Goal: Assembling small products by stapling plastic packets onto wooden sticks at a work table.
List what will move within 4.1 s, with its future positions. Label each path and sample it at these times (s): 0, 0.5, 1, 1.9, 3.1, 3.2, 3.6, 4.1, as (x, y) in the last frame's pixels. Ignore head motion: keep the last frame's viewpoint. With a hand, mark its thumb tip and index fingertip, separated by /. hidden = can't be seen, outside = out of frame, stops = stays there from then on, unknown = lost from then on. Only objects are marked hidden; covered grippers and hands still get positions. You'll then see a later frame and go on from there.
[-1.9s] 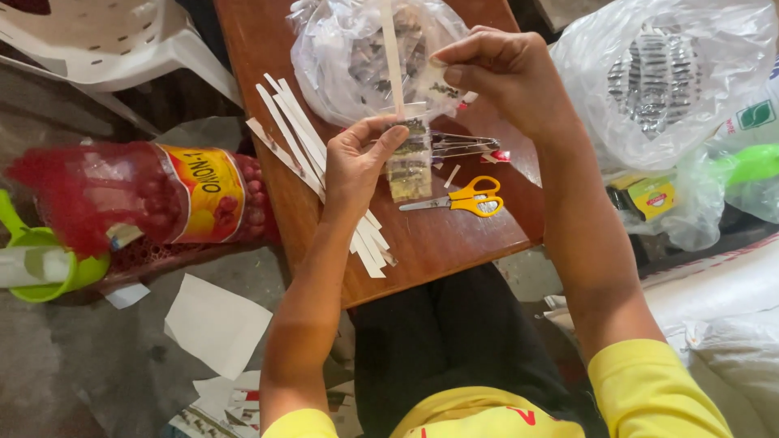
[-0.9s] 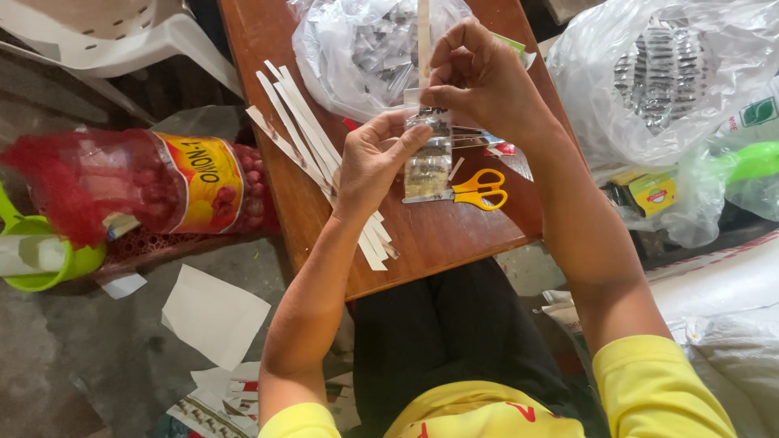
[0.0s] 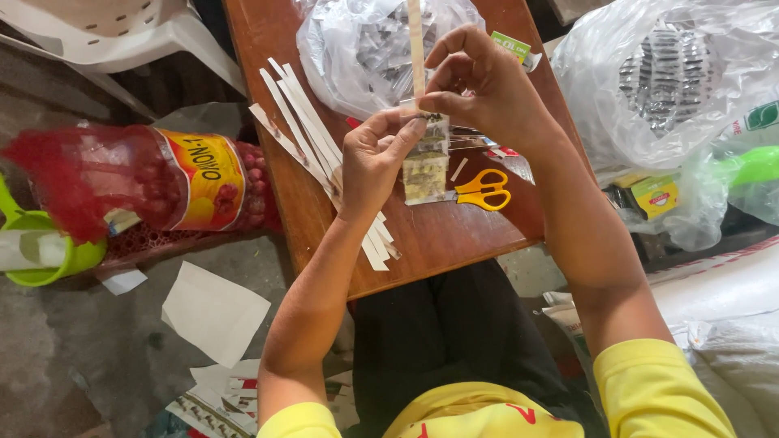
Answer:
purple and metal stapler: (469, 139) (469, 139) (459, 136) (457, 75) (443, 113) (443, 112) (435, 111) (434, 108)
right hand: (419, 104)/(434, 69) (418, 105)/(435, 72) (453, 174)/(454, 123) (438, 113)/(448, 57) (421, 141)/(447, 114) (419, 142)/(451, 114) (413, 136)/(434, 113) (413, 135)/(443, 110)

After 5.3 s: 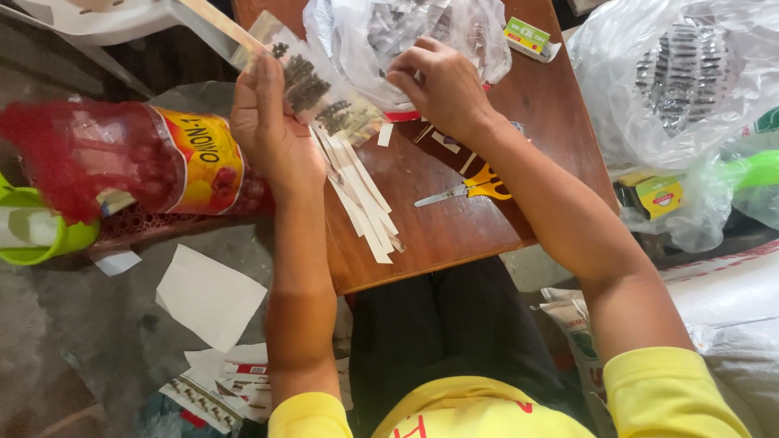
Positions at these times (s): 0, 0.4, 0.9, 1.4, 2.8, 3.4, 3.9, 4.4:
long strip with stapled packets: (299, 83) (325, 82) (380, 99) (389, 103) (399, 114) (432, 121) (437, 123) (443, 129)
small clear peppercorn packet: hidden (414, 55) (424, 50) (417, 65) (470, 52) (482, 56) (486, 67) (451, 98)
left hand: (269, 69)/(268, 63) (302, 64)/(307, 64) (369, 87)/(374, 90) (376, 96)/(383, 93) (388, 96)/(395, 97) (428, 109)/(430, 110) (434, 107)/(437, 102) (440, 119)/(443, 112)
right hand: (389, 73)/(394, 73) (432, 61)/(430, 53) (440, 53)/(449, 59) (442, 72)/(423, 86) (458, 65)/(466, 37) (487, 37)/(483, 38) (487, 49)/(488, 40) (448, 81)/(448, 80)

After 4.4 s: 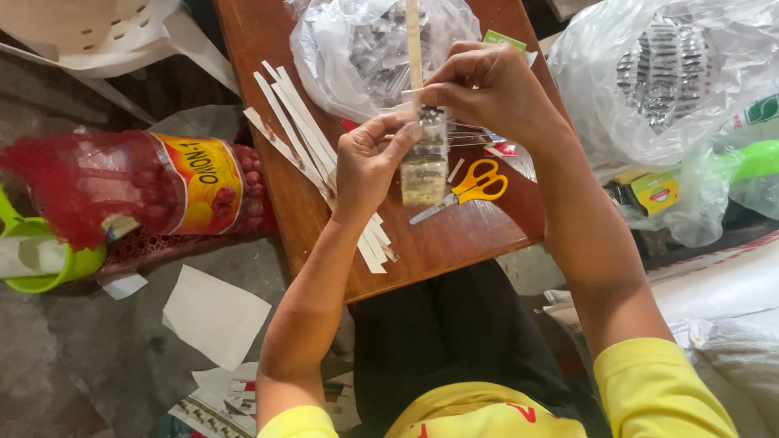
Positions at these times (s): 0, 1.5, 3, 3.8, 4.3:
purple and metal stapler: (467, 135) (467, 135) (456, 80) (441, 107) (432, 106)
right hand: (421, 93)/(422, 92) (415, 90)/(420, 95) (442, 110)/(436, 67) (418, 139)/(432, 108) (409, 126)/(422, 106)

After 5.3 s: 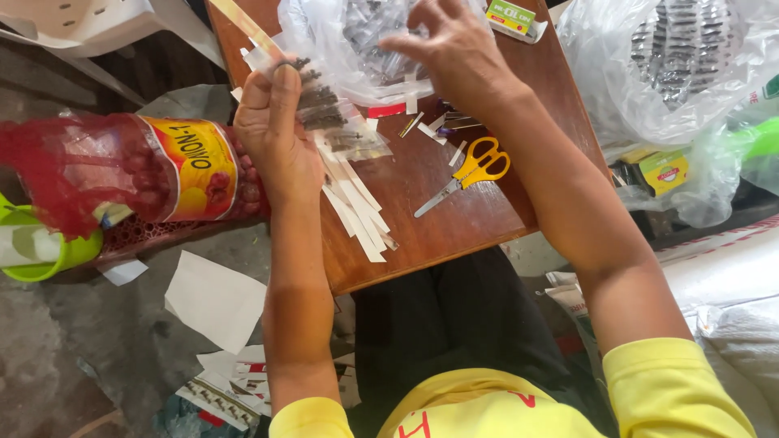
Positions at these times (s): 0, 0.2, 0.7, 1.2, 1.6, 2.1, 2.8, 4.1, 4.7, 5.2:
long strip with stapled packets: (309, 92) (316, 91) (367, 104) (401, 111) (380, 92) (392, 96) (394, 92) (417, 123) (428, 130) (410, 133)
small clear peppercorn packet: hidden hidden (425, 68) (431, 81) (424, 68) (416, 81) (400, 86) (424, 89) (431, 90) (414, 99)
left hand: (286, 74)/(290, 65) (296, 76)/(300, 71) (353, 84)/(352, 86) (390, 101)/(392, 90) (370, 91)/(367, 78) (385, 100)/(387, 90) (390, 96)/(389, 92) (410, 108)/(412, 97) (426, 113)/(423, 111) (405, 101)/(407, 93)
right hand: (426, 53)/(380, 44) (388, 69)/(403, 61) (432, 50)/(421, 30) (439, 45)/(429, 45) (456, 28)/(482, 12) (420, 68)/(408, 51) (421, 74)/(415, 78) (431, 73)/(431, 73) (421, 73)/(427, 76) (403, 77)/(414, 82)

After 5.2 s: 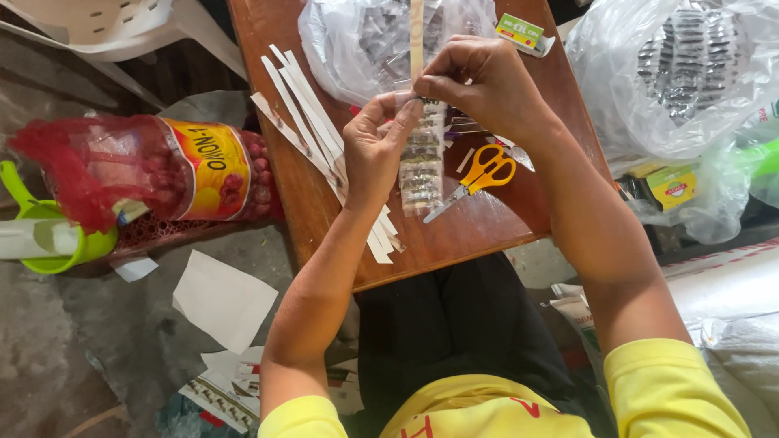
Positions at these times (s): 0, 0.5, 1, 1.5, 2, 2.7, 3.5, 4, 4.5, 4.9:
long strip with stapled packets: (420, 136) (420, 137) (418, 131) (423, 128) (423, 133) (419, 135) (413, 125) (350, 98) (352, 103) (361, 102)
purple and metal stapler: (464, 123) (464, 123) (464, 123) (483, 53) (452, 92) (433, 92) (462, 101) (469, 109) stops
left hand: (416, 106)/(418, 98) (415, 104)/(418, 104) (410, 102)/(414, 99) (419, 107)/(422, 107) (419, 112)/(423, 98) (413, 111)/(417, 98) (405, 101)/(410, 99) (335, 77)/(334, 82) (337, 79)/(333, 82) (348, 82)/(345, 83)
right hand: (415, 84)/(425, 89) (414, 90)/(422, 89) (471, 103)/(472, 90) (474, 80)/(471, 45) (427, 125)/(436, 91) (415, 112)/(436, 94) (460, 134)/(461, 93) (441, 70)/(458, 59) (431, 68)/(420, 61) (417, 54)/(433, 77)

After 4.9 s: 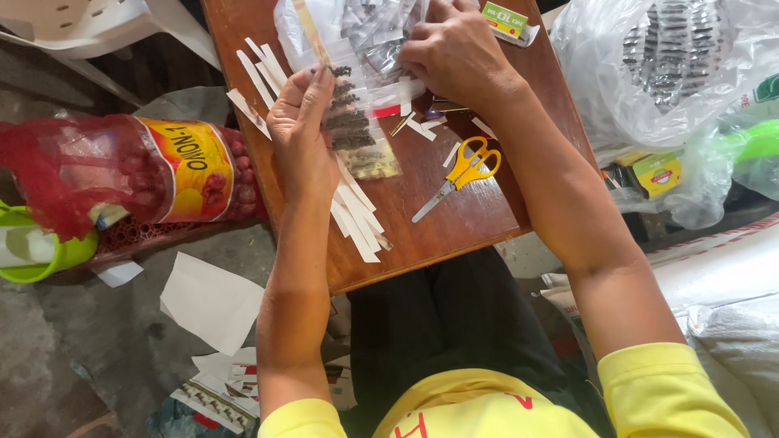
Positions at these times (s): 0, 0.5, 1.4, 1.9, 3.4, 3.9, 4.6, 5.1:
long strip with stapled packets: (341, 100) (360, 104) (381, 112) (376, 105) (368, 106) (371, 111) (379, 111) (379, 105)
small clear peppercorn packet: (392, 58) (407, 65) (384, 84) (381, 81) (366, 80) (379, 91) (387, 88) (388, 90)
left hand: (326, 78)/(324, 79) (346, 86)/(344, 83) (364, 83)/(368, 87) (357, 82)/(361, 77) (344, 87)/(344, 83) (362, 104)/(361, 97) (370, 97)/(372, 87) (369, 97)/(371, 83)
right hand: (400, 47)/(417, 70) (425, 33)/(427, 32) (394, 86)/(386, 58) (398, 74)/(390, 61) (385, 93)/(383, 77) (394, 83)/(395, 75) (408, 66)/(394, 58) (408, 75)/(421, 38)

